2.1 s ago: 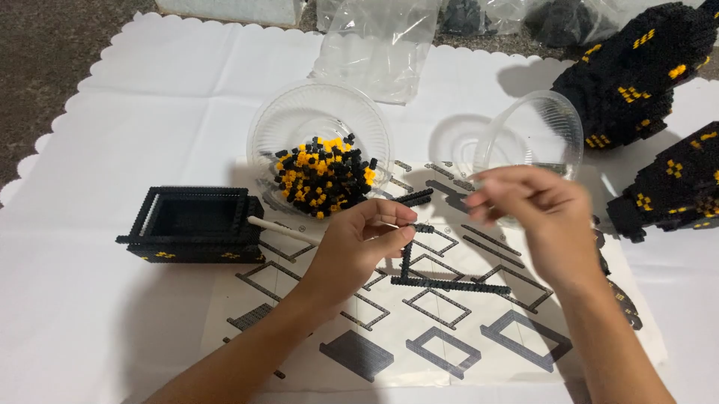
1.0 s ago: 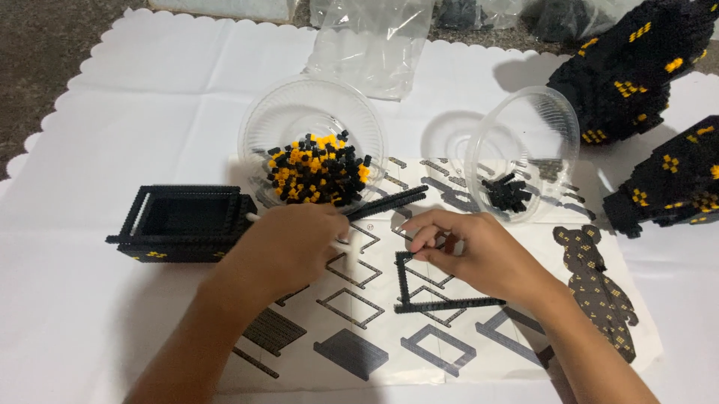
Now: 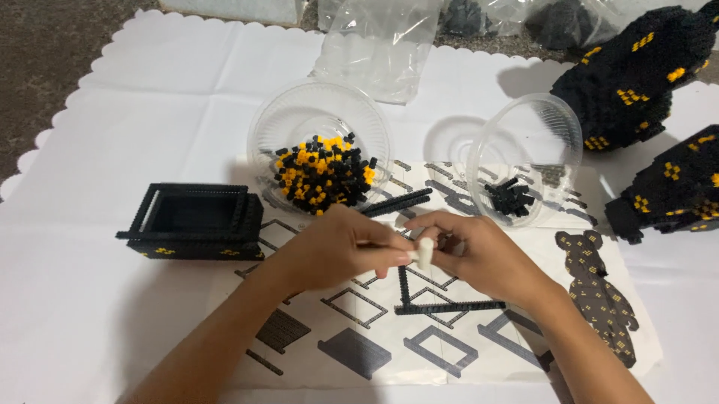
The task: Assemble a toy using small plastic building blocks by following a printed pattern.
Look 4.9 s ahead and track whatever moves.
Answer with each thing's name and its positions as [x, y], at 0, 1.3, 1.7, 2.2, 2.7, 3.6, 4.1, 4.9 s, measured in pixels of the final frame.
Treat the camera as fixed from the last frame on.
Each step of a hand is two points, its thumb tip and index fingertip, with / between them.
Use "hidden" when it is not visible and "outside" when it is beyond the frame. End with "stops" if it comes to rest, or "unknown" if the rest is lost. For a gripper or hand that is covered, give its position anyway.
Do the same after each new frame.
small white mallet: [413, 255] [397, 262] [408, 278] [393, 237] [404, 240] [410, 246] [404, 247] [406, 252]
left hand: [401, 258]/[413, 260] [389, 266]/[397, 262] [399, 283]/[407, 274] [387, 244]/[399, 241] [395, 239]/[405, 248] [396, 247]/[399, 260] [392, 249]/[400, 258] [399, 255]/[406, 255]
right hand: [427, 256]/[406, 231] [421, 255]/[407, 239] [419, 255]/[405, 239] [454, 212]/[449, 189] [432, 261]/[427, 253] [429, 257]/[423, 256] stops

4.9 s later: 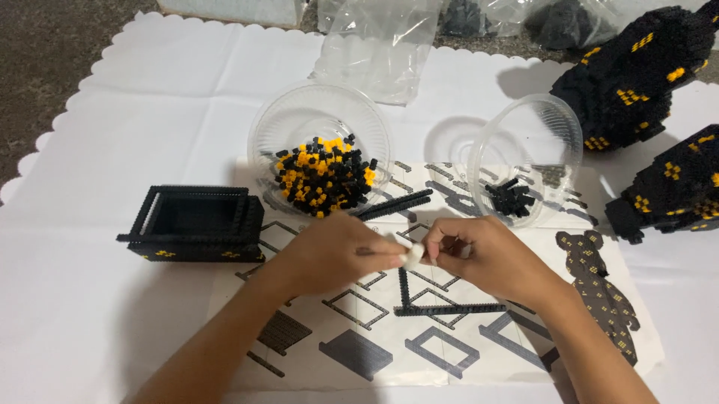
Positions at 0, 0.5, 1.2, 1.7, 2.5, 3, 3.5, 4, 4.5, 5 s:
black block frame assembly: [406, 296] [406, 299] [406, 295] [405, 292] [393, 275] [394, 280] [393, 281] [381, 282] stops
small white mallet: [406, 257] [409, 282] [342, 251] [304, 232] stops
left hand: [399, 260]/[406, 259] [404, 281]/[406, 279] [359, 240]/[379, 239] [413, 253]/[420, 240] [396, 239]/[408, 226] [395, 248]/[411, 226] [393, 246]/[410, 226] [390, 252]/[406, 227] stops
right hand: [430, 259]/[425, 258] [431, 258]/[427, 256] [437, 266]/[435, 254] [444, 261]/[437, 249] [522, 158]/[542, 164] [518, 160]/[538, 164] [518, 160]/[539, 164] [519, 161]/[538, 165] [490, 200]/[499, 179] [494, 201]/[492, 178]

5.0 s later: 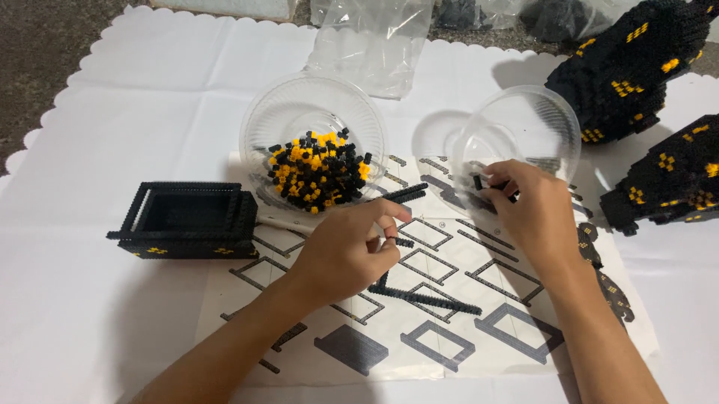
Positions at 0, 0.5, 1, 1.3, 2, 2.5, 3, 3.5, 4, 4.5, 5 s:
black block frame assembly: [382, 279] [381, 282] [381, 280] [381, 277] [386, 278] [380, 272] [380, 271] [383, 271] [380, 265] [394, 262] [395, 261]
small black block: [477, 182] [499, 166] [499, 168] [498, 171] [476, 181] [481, 171] [480, 170] [481, 170] [473, 177] [430, 207] [424, 216]
left hand: [382, 246]/[405, 222] [381, 242]/[398, 234] [381, 239]/[401, 235] [382, 237]/[403, 235] [402, 249]/[409, 240] [398, 248]/[407, 231] [395, 251]/[403, 229] [394, 253]/[400, 227] [400, 232]/[405, 230] [406, 224]/[420, 222] [409, 221]/[422, 210]
right hand: [491, 195]/[489, 172] [498, 167]/[512, 146] [510, 163]/[512, 144] [507, 162]/[505, 145] [474, 200]/[479, 172] [487, 184]/[480, 161] [487, 182]/[479, 162] [486, 182]/[480, 165] [479, 187]/[473, 171] [441, 215]/[431, 202] [437, 225]/[430, 208]

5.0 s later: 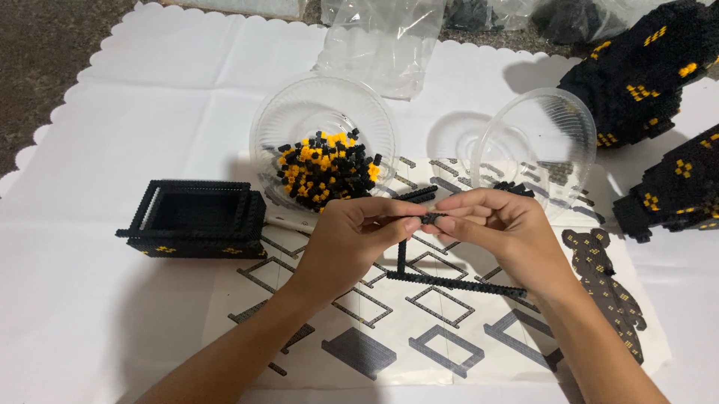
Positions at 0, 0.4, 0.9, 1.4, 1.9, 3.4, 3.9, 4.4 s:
black block frame assembly: [401, 263] [401, 263] [400, 265] [398, 264] [401, 265] [414, 271] [393, 277] [389, 276]
small white mallet: [308, 229] [308, 229] [308, 229] [308, 229] [308, 229] [308, 229] [357, 232] [403, 219]
small black block: [430, 218] [430, 219] [430, 221] [430, 221] [433, 225] [424, 231] hidden hidden
left hand: [416, 224]/[428, 212] [414, 223]/[427, 214] [415, 224]/[427, 215] [413, 223]/[427, 215] [414, 227]/[427, 216] [420, 240]/[429, 229] [358, 232]/[370, 218] [384, 231]/[394, 235]
right hand: [443, 228]/[437, 210] [443, 230]/[435, 212] [445, 230]/[436, 213] [446, 228]/[436, 209] [442, 238]/[430, 209] [438, 240]/[430, 208] [430, 257]/[420, 235] [431, 247]/[414, 224]

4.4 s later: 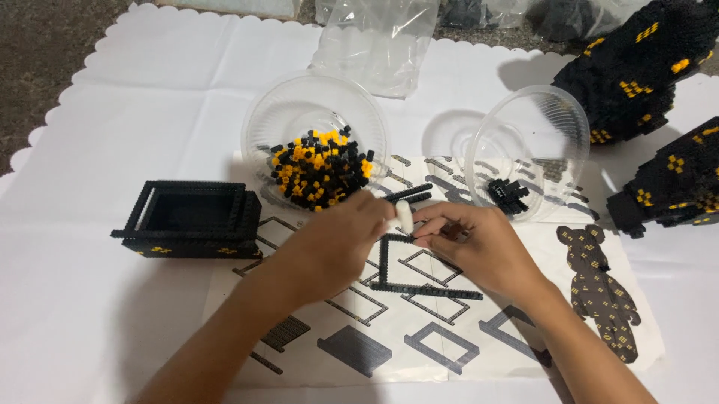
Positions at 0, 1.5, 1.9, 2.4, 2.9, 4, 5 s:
black block frame assembly: [383, 273] [381, 276] [381, 274] [381, 276] [379, 276] [368, 269] [366, 265]
small white mallet: [394, 215] [397, 219] [407, 219] [397, 235] [374, 253] [388, 239] [381, 211]
left hand: [378, 228]/[388, 232] [378, 224]/[396, 223] [395, 222]/[414, 217] [385, 245]/[399, 245] [377, 261]/[388, 257] [385, 243]/[396, 244] [374, 212]/[376, 216]
right hand: [425, 243]/[408, 221] [427, 244]/[405, 218] [429, 244]/[410, 227] [428, 242]/[409, 218] [429, 243]/[407, 217] [419, 235]/[395, 211] [410, 237]/[398, 212]

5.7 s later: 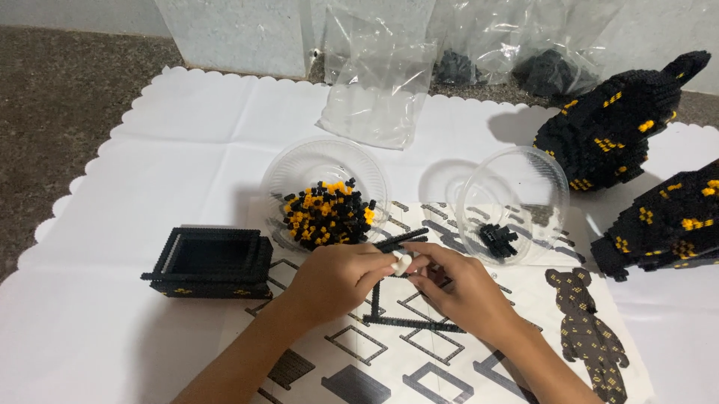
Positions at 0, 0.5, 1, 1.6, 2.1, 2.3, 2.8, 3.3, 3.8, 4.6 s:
black block frame assembly: [375, 307] [375, 307] [375, 306] [372, 306] [382, 289] [385, 282] [376, 258] [376, 257] [357, 249] [373, 253]
small white mallet: [394, 265] [399, 269] [399, 270] [388, 249] stops
left hand: [388, 267]/[394, 266] [392, 271]/[401, 266] [393, 271]/[401, 267] [384, 250]/[387, 246] [393, 249]/[401, 258] [399, 256]/[400, 265] [382, 228]/[388, 227] [381, 223]/[390, 223] [368, 208]/[382, 224] [383, 225]/[387, 221]
right hand: [415, 281]/[404, 247] [415, 280]/[404, 246] [418, 281]/[404, 246] [418, 285]/[405, 246] [434, 274]/[431, 229] [440, 262]/[443, 222] [449, 241]/[434, 236] [479, 217]/[464, 219] [489, 202]/[477, 206] [496, 196]/[487, 200]

